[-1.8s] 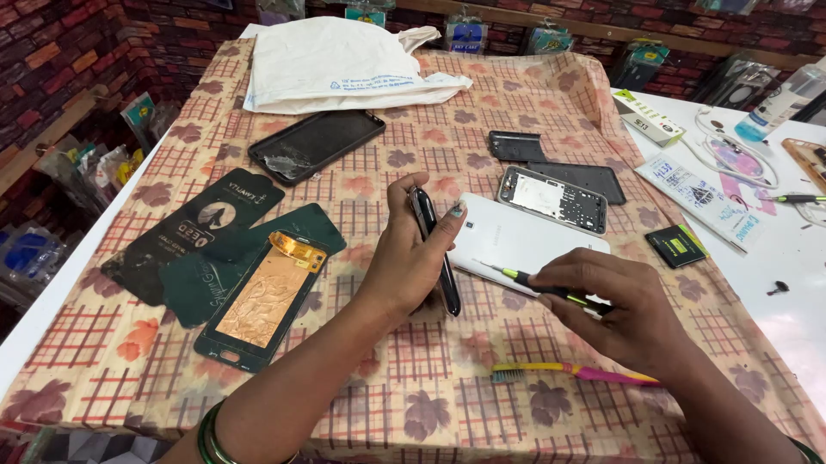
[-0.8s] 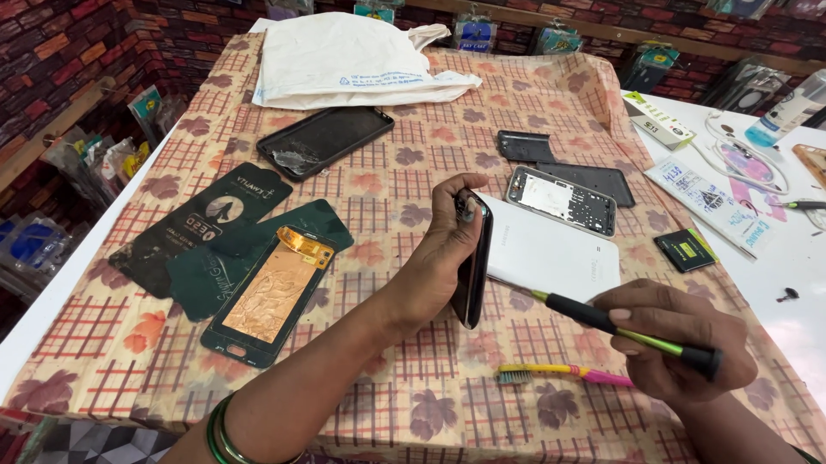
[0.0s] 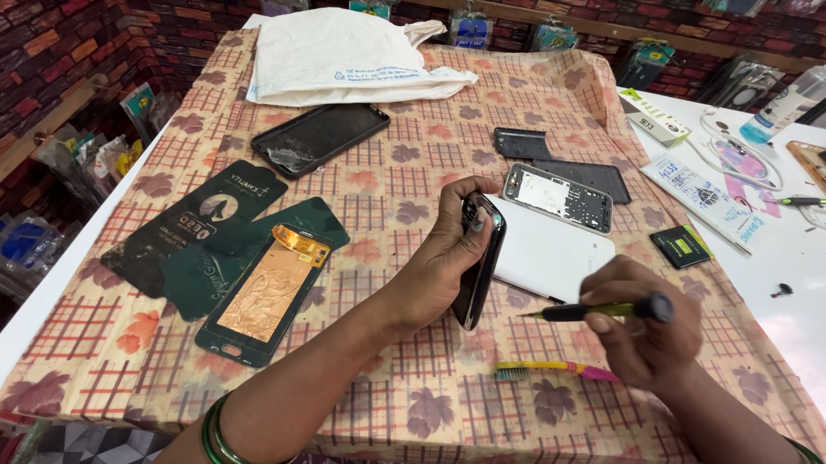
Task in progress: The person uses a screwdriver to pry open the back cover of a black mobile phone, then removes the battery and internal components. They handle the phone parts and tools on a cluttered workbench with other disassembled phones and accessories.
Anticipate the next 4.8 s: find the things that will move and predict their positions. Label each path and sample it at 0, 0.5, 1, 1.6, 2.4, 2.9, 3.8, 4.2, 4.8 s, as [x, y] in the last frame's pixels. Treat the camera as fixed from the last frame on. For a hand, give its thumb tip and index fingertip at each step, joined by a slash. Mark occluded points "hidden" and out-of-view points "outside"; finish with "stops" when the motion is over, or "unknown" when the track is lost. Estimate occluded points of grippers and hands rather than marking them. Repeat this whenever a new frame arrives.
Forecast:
black keypad mobile phone: [479, 263] [482, 267] [490, 273] [503, 263] [505, 263] [508, 271] [487, 272] [490, 272] [477, 249]
green and black screwdriver: [594, 311] [598, 303] [633, 324] [643, 332] [598, 176] [606, 183] [586, 273] [588, 273] [617, 226]
left hand: [484, 214]/[498, 192] [491, 218]/[500, 198] [502, 229]/[515, 211] [526, 306]/[514, 201] [505, 314]/[526, 214] [508, 320]/[518, 240] [491, 308]/[507, 248] [491, 309]/[513, 256] [494, 279]/[501, 214]
right hand: [585, 306]/[592, 292] [548, 308]/[552, 302] [582, 305]/[595, 285] [573, 303]/[590, 281] [561, 225]/[562, 215] [576, 227]/[559, 234] [518, 290]/[542, 270] [525, 285]/[547, 273] [587, 185]/[554, 206]

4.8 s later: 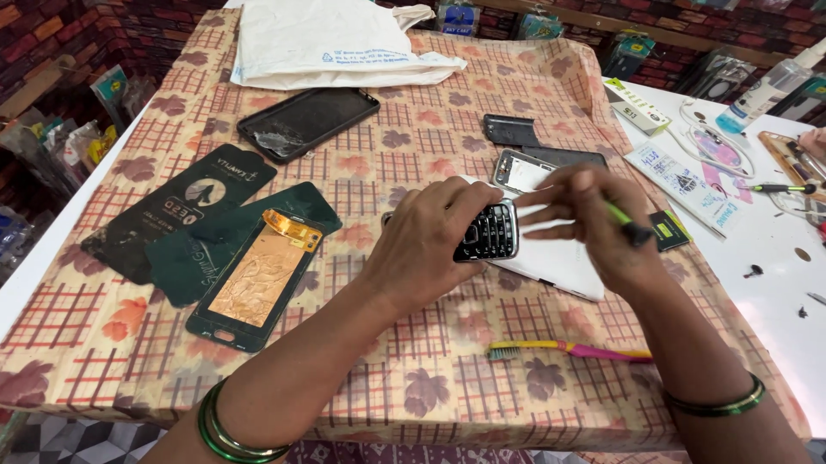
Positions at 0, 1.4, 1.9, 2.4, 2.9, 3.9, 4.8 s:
black keypad mobile phone: [470, 233] [474, 260] [474, 265] [472, 267] [468, 275] stops
green and black screwdriver: [607, 210] [549, 257] [550, 263] [552, 264] [541, 266] [541, 278] [593, 242]
left hand: [486, 263]/[493, 199] [451, 268]/[471, 258] [443, 258]/[463, 255] [441, 273]/[462, 260] [448, 297]/[464, 258] [458, 291]/[467, 260] [474, 319]/[475, 261]
right hand: [578, 170]/[545, 191] [506, 288]/[493, 250] [510, 286]/[502, 260] [511, 284]/[498, 261] [512, 305]/[496, 272] [502, 300]/[502, 278] [543, 244]/[548, 232]

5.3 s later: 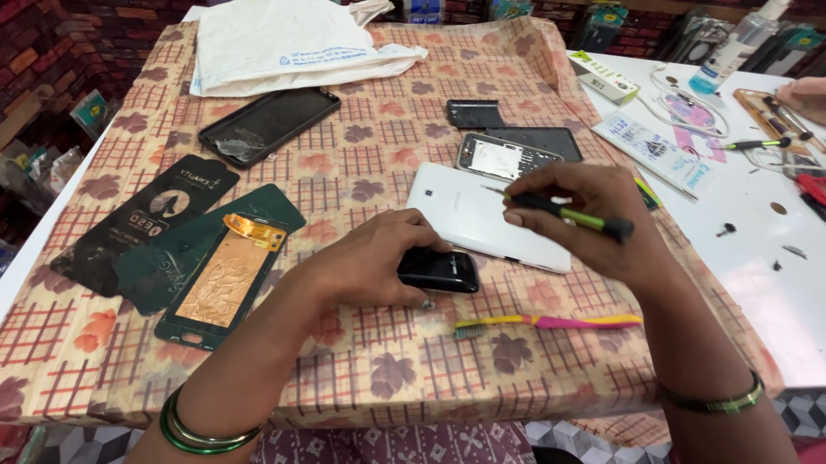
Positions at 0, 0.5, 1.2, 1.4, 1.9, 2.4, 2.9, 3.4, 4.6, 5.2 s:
black keypad mobile phone: [431, 269] [424, 310] [426, 326] [427, 327] [431, 324] [426, 326] [432, 315] [430, 289] [441, 309] [419, 293]
green and black screwdriver: [560, 211] [584, 347] [528, 355] [537, 359] [537, 357] [523, 366] [541, 360] [567, 332] [509, 380] [580, 357]
left hand: [423, 308]/[443, 247] [399, 340]/[455, 281] [410, 343]/[468, 297] [411, 342]/[470, 300] [425, 346]/[478, 301] [420, 341]/[471, 305] [425, 337]/[460, 283] [411, 308]/[427, 278] [443, 348]/[437, 295] [419, 298]/[413, 271]
right hand: [510, 216]/[513, 196] [545, 337]/[529, 298] [474, 351]/[478, 339] [479, 350]/[485, 343] [487, 338]/[489, 345] [470, 354]/[476, 348] [487, 334]/[495, 345] [523, 299]/[528, 284] [477, 368]/[475, 360] [556, 323]/[563, 325]

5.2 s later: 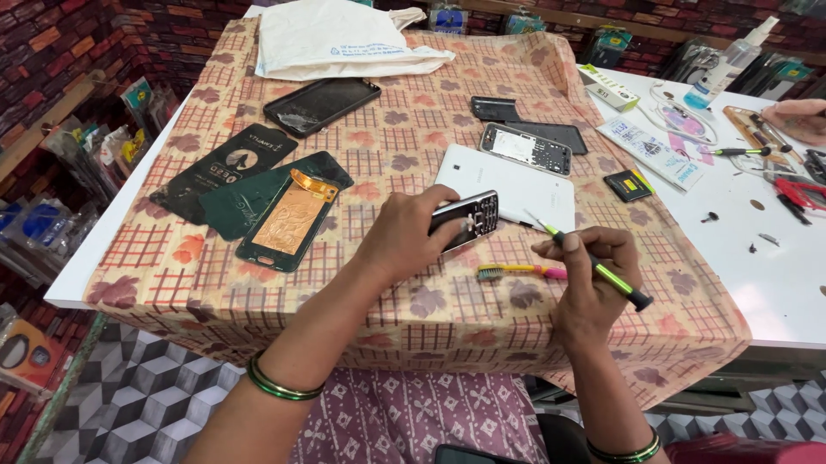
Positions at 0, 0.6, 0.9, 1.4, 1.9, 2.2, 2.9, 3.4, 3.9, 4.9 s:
black keypad mobile phone: [460, 220] [461, 228] [467, 226] [467, 228] [469, 230] [473, 247] [472, 246] [469, 243] [464, 240] [457, 223]
green and black screwdriver: [591, 263] [562, 256] [580, 260] [558, 271] [547, 274] [551, 284] [522, 298] [536, 293] [587, 274] [551, 261]
left hand: [460, 223]/[455, 204] [458, 260]/[449, 205] [457, 242]/[461, 213] [460, 247]/[465, 218] [461, 251]/[465, 221] [460, 275]/[462, 238] [453, 271]/[458, 234] [453, 264]/[456, 239] [437, 247]/[439, 229] [445, 204]/[414, 194]
right hand: [572, 236]/[578, 239] [538, 241]/[537, 240] [557, 239]/[559, 235] [529, 259]/[533, 247] [519, 265]/[522, 257] [522, 272]/[516, 256] [494, 292]/[487, 273] [514, 279]/[509, 265] [561, 256]/[557, 250] [505, 247]/[519, 235]

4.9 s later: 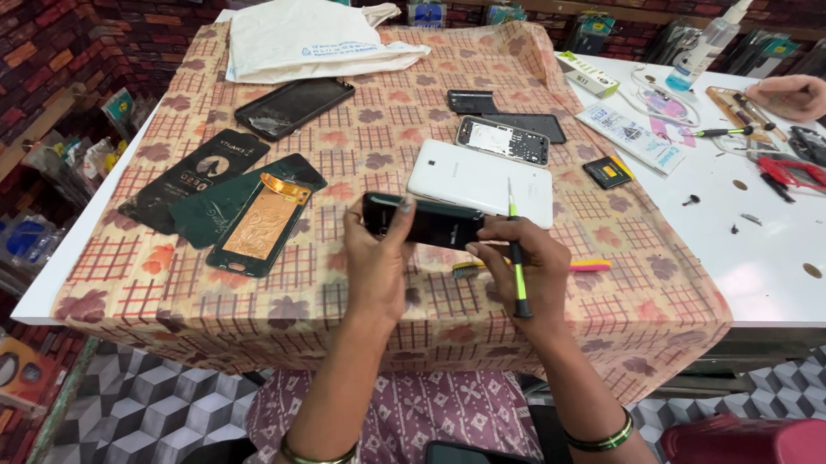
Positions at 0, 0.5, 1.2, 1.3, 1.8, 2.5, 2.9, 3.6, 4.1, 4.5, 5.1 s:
black keypad mobile phone: [425, 222] [400, 223] [399, 224] [404, 226] [414, 233] [430, 239] [436, 236] [437, 244] [443, 245] stops
green and black screwdriver: [516, 254] [480, 219] [451, 226] stops
pink and yellow toothbrush: [574, 266] [525, 265] [524, 246] stops
left hand: [411, 203]/[383, 195] [369, 204]/[391, 199] [360, 204]/[403, 202] [370, 200]/[418, 202] [388, 208]/[395, 190] [423, 214]/[411, 186] [429, 216]/[412, 187] [429, 226]/[401, 174] [446, 232]/[408, 171] [458, 241]/[411, 166] [464, 253]/[429, 174]
right hand: [473, 243]/[486, 230] [481, 216]/[446, 193] [485, 221]/[466, 199] [464, 252]/[451, 227] [469, 274]/[459, 249] [480, 297]/[459, 240] [486, 285]/[471, 235] [484, 300]/[471, 256] [491, 312]/[473, 262] [492, 305]/[475, 256] [480, 300]/[468, 253]

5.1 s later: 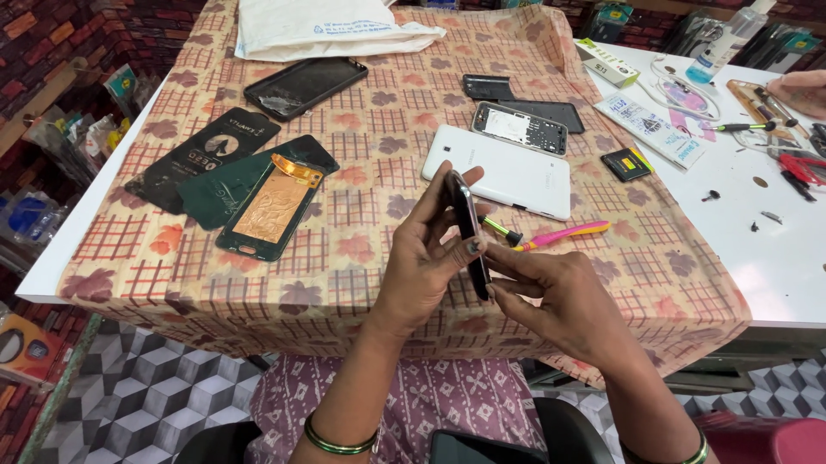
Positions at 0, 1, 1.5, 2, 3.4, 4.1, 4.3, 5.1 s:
black keypad mobile phone: [469, 235] [472, 236] [472, 233] [486, 227] [524, 271] [523, 273] [523, 272] [515, 254]
left hand: [487, 243]/[451, 159] [490, 246]/[462, 168] [495, 250]/[466, 171] [500, 268]/[488, 187] [504, 274]/[503, 252] [507, 281]/[499, 251] [505, 280]/[497, 251] [515, 274]/[484, 192]
right hand: [500, 293]/[488, 244] [504, 298]/[492, 246] [497, 293]/[489, 243] [495, 275]/[489, 243] [558, 283]/[561, 264] [556, 283]/[559, 265] [536, 296]/[545, 261] [523, 291]/[538, 252]

